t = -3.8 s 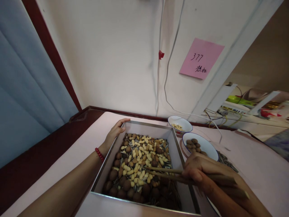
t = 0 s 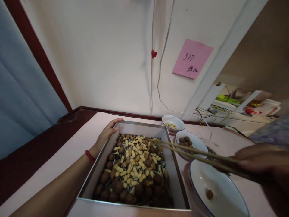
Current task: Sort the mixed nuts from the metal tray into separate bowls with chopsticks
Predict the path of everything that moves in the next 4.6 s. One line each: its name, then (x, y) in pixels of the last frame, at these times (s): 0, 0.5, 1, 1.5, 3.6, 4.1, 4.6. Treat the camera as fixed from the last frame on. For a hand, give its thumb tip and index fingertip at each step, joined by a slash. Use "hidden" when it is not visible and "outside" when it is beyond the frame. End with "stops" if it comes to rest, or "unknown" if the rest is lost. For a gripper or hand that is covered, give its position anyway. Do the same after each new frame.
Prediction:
pair of wooden chopsticks: hidden hidden (186, 172) (180, 171) hidden (195, 160) (178, 161)

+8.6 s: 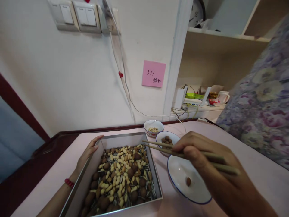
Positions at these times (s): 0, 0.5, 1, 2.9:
pair of wooden chopsticks: (185, 154) (152, 163) (153, 156) (201, 135)
right hand: (182, 147)/(175, 156) (146, 163)/(147, 168) (150, 154)/(152, 162) (198, 131)/(199, 135)

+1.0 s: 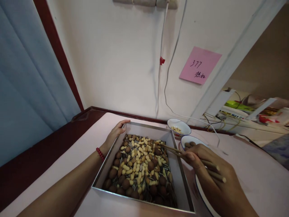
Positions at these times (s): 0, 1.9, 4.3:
pair of wooden chopsticks: (189, 158) (279, 158) (230, 163)
right hand: (187, 155)/(186, 164) (278, 152)/(272, 157) (235, 159)/(220, 161)

